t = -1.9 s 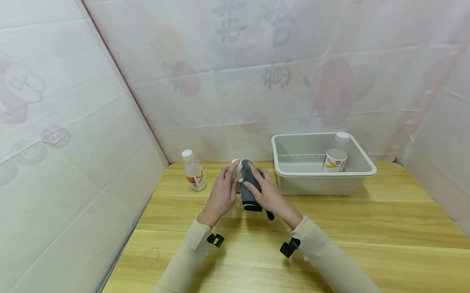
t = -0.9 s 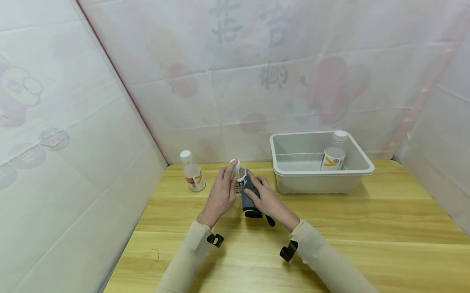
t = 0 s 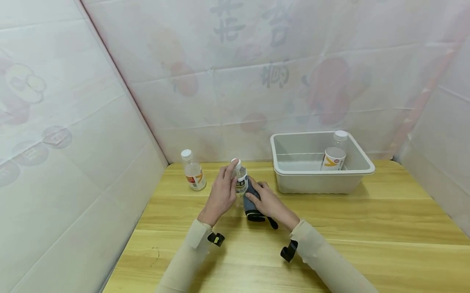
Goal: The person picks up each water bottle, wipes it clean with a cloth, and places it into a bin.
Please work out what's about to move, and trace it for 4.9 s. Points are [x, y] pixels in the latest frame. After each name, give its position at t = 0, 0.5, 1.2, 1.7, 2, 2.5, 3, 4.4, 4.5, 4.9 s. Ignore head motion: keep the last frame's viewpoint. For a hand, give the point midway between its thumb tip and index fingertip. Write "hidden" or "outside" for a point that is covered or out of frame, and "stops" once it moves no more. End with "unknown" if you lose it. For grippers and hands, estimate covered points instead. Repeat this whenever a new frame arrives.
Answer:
folded gray cloth with black trim: [253, 202] [253, 206] [254, 207] [259, 201] [262, 192] [262, 182] [263, 176] [259, 179] stops
right hand: [255, 185] [254, 189] [254, 193] [258, 188] [262, 178] [264, 169] [265, 163] [258, 166] stops

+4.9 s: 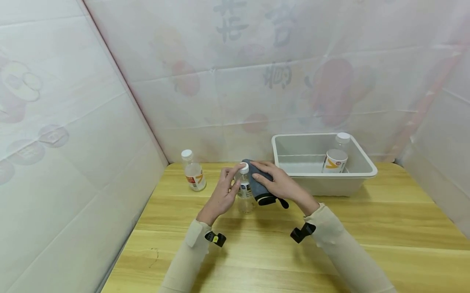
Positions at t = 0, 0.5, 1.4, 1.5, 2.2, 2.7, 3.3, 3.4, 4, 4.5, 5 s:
folded gray cloth with black trim: [259, 183] [259, 184] [261, 188] [261, 189] [262, 197] [263, 201] [264, 205] [263, 206] stops
right hand: [259, 169] [259, 170] [262, 173] [262, 174] [264, 181] [264, 185] [264, 190] [263, 192] [262, 193] [263, 194] [263, 198]

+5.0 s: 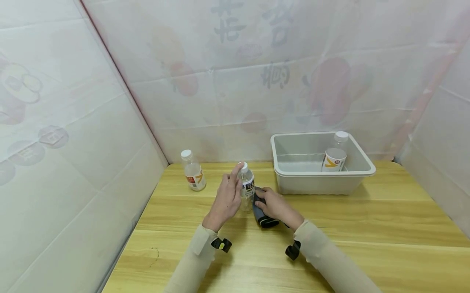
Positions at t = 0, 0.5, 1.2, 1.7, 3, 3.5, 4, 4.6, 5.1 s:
folded gray cloth with black trim: [264, 208] [264, 206] [271, 195] [273, 191] [259, 181] [257, 183] stops
right hand: [262, 197] [263, 194] [270, 181] [273, 177] [260, 167] [256, 166] [253, 168] stops

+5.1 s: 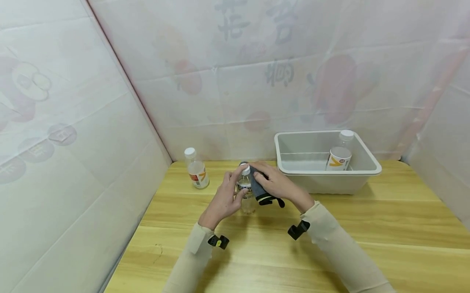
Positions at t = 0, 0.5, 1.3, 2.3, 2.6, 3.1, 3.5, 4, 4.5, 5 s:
folded gray cloth with black trim: [259, 185] [261, 187] [263, 197] [263, 201] [263, 202] [264, 204] [264, 205] stops
right hand: [257, 168] [259, 170] [261, 178] [261, 181] [261, 182] [262, 184] [262, 185] [261, 189] [262, 191] [263, 193]

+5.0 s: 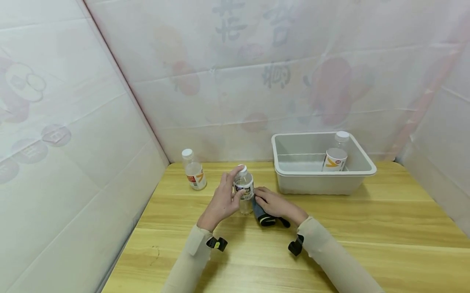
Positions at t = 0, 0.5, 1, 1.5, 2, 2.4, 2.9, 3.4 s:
clear water bottle with black-and-white label: [245, 190] [245, 190] [244, 191] [240, 190] [238, 183] [237, 178] [239, 169] [251, 161]
left hand: [251, 179] [251, 179] [250, 180] [247, 180] [246, 173] [245, 168] [247, 158] [258, 150]
right hand: [260, 194] [261, 197] [260, 199] [258, 200] [262, 194] [266, 189] [279, 180] [311, 171]

